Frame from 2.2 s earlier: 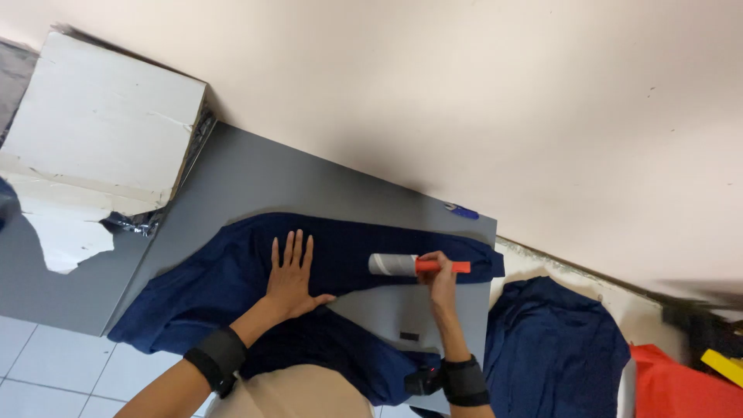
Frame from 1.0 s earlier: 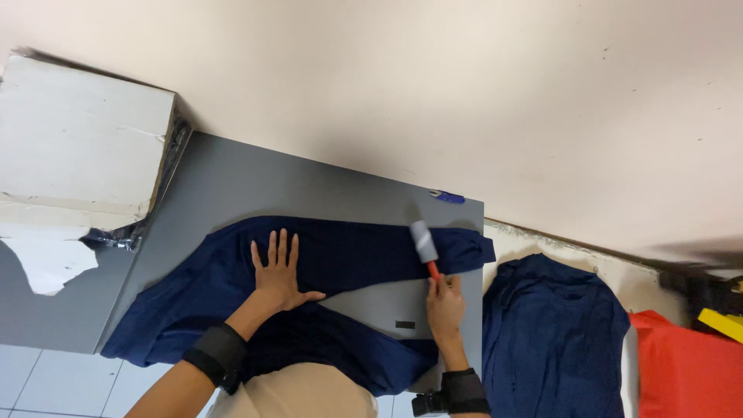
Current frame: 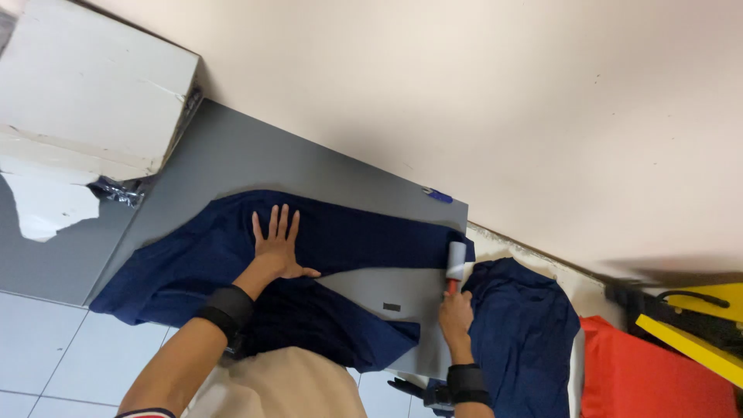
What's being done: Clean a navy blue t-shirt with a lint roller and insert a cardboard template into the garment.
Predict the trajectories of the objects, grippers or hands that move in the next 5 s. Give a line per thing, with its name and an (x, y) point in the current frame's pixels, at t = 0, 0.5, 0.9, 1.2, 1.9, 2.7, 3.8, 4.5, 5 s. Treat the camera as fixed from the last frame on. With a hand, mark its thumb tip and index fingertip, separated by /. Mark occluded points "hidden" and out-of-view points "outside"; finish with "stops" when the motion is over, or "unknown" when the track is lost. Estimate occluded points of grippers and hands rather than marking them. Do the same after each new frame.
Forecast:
lint roller with orange handle: (455, 269) (326, 245) (363, 208) (317, 225) (341, 242) (343, 271) (466, 251) (380, 255) (463, 249)
left hand: (317, 276)/(294, 213) (308, 264)/(280, 208) (305, 274)/(283, 210) (301, 276)/(284, 213) (302, 272)/(286, 209) (299, 284)/(288, 212) stops
right hand: (444, 297)/(450, 301) (341, 268)/(349, 268) (367, 233)/(373, 235) (332, 247)/(340, 248) (346, 269)/(352, 271) (351, 299)/(356, 302) (460, 277)/(464, 281) (387, 282)/(392, 283) (454, 271)/(462, 275)

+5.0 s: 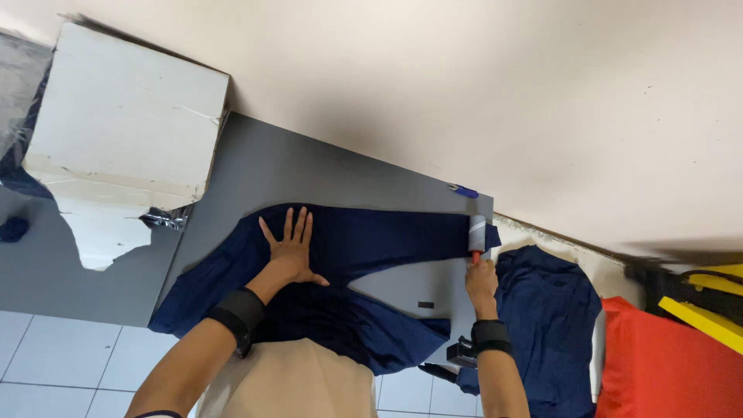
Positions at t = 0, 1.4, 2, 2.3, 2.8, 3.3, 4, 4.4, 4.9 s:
lint roller with orange handle: (477, 242) (454, 237) (410, 207) (332, 206) (314, 217) (608, 361) (622, 269) (447, 262) (457, 269)
navy blue long-sleeved t-shirt: (298, 290) (298, 290) (298, 290) (315, 291) (307, 300) (383, 328) (410, 282) (388, 284) (414, 287)
left hand: (326, 287)/(307, 216) (326, 290)/(307, 217) (323, 271)/(315, 224) (248, 272)/(224, 245) (217, 297)/(205, 294) (242, 302)/(246, 289) (344, 210)/(334, 205) (293, 269)/(274, 250) (275, 241)/(267, 243)
right hand: (469, 264)/(477, 267) (446, 261)/(453, 266) (411, 233)/(415, 232) (332, 226)/(343, 216) (325, 239)/(326, 230) (535, 317)/(544, 337) (570, 272)/(572, 279) (430, 279)/(440, 288) (443, 287)/(456, 283)

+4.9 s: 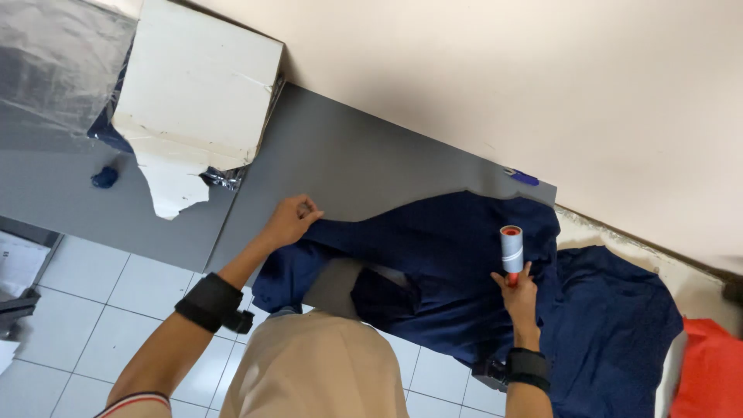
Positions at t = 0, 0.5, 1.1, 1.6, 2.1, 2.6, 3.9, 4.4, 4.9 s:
lint roller with orange handle: (512, 255) (471, 215) (485, 197) (460, 217) (460, 217) (390, 234) (308, 240) (433, 212) (461, 204)
navy blue long-sleeved t-shirt: (459, 269) (461, 256) (472, 259) (478, 260) (472, 255) (468, 259) stops
left hand: (320, 211)/(313, 213) (334, 229)/(323, 218) (324, 241)/(321, 220) (296, 233)/(283, 208) (280, 224)/(265, 191) (270, 280)/(280, 248) (263, 280)/(274, 246) (259, 278)/(269, 245) (275, 254)/(268, 242)
right hand: (494, 273)/(509, 271) (462, 230)/(474, 216) (474, 216)/(493, 196) (464, 232)/(476, 212) (460, 235)/(475, 229) (386, 262)/(397, 257) (314, 268)/(323, 259) (430, 235)/(438, 239) (449, 227)/(459, 234)

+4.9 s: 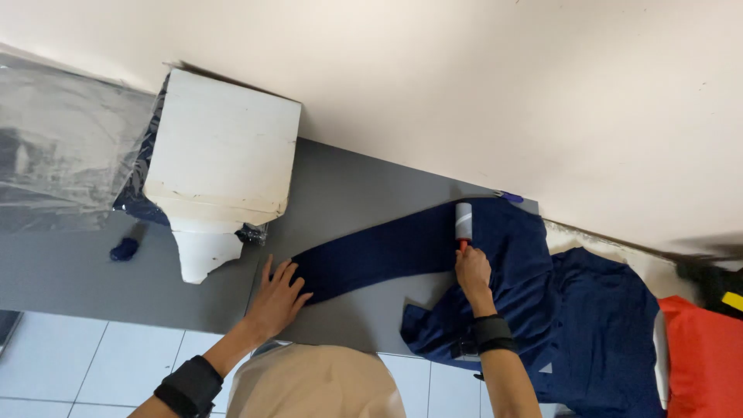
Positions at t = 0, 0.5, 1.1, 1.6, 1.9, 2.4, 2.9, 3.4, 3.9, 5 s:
lint roller with orange handle: (464, 229) (339, 271) (413, 269) (415, 267) (396, 272) (507, 228) (481, 279) (383, 280) (410, 285) (574, 280)
navy blue long-sleeved t-shirt: (493, 273) (493, 273) (493, 273) (493, 273) (493, 273) (493, 273) (474, 293) (425, 272) (403, 294) (397, 270)
left hand: (311, 298)/(300, 288) (306, 298)/(299, 287) (297, 304)/(296, 286) (301, 303)/(293, 287) (298, 297)/(288, 282) (312, 289)/(298, 284) (371, 255)/(366, 245) (244, 330)/(236, 320) (300, 278)/(283, 272) (319, 166)/(317, 185)
right hand: (458, 251)/(467, 256) (351, 301)/(357, 290) (415, 294)/(421, 293) (412, 293)/(423, 292) (414, 295)/(417, 281) (502, 251)/(507, 253) (491, 305)/(501, 292) (406, 301)/(409, 277) (414, 313)/(412, 306) (529, 299)/(544, 303)

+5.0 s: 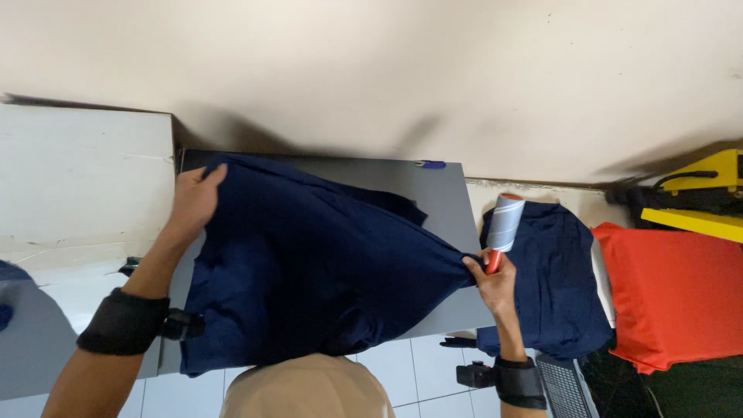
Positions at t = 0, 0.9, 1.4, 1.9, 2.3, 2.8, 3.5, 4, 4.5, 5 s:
lint roller with orange handle: (503, 232) (597, 216) (629, 220) (683, 313) (508, 164) (447, 201) (450, 217) (449, 220) (452, 232) (415, 194)
navy blue long-sleeved t-shirt: (319, 261) (308, 265) (315, 269) (324, 344) (340, 260) (350, 242) (347, 256) (347, 258) (350, 248) (350, 248)
left hand: (222, 169)/(227, 190) (156, 195)/(177, 189) (203, 233)/(207, 224) unknown
right hand: (465, 260)/(480, 261) (532, 245)/(553, 244) (551, 254)/(576, 257) (644, 290)/(638, 296) (488, 187)/(495, 187) (441, 217)/(455, 207) (446, 235)/(458, 219) (445, 236)/(459, 222) (449, 250)/(458, 239) (423, 212)/(428, 197)

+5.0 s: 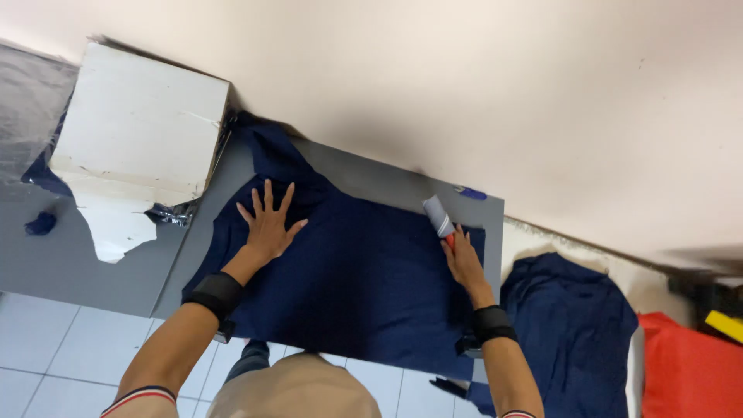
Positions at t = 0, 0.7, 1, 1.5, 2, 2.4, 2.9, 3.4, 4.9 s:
lint roller with orange handle: (441, 223) (458, 215) (459, 218) (378, 273) (494, 249) (365, 322) (482, 310) (406, 338) (392, 306)
left hand: (305, 223)/(290, 188) (308, 191)/(287, 163) (307, 187)/(289, 161) (297, 260)/(285, 221) (294, 253)/(281, 211) (296, 250)/(281, 209) (300, 245)/(285, 205) (303, 243)/(285, 205) (311, 218)/(289, 180)
right hand: (445, 243)/(455, 230) (455, 237)/(470, 222) (456, 238)/(470, 235) (389, 292)/(397, 292) (483, 266)/(492, 271) (373, 344)/(379, 347) (467, 330)/(474, 337) (410, 361)/(414, 367) (401, 325)/(406, 329)

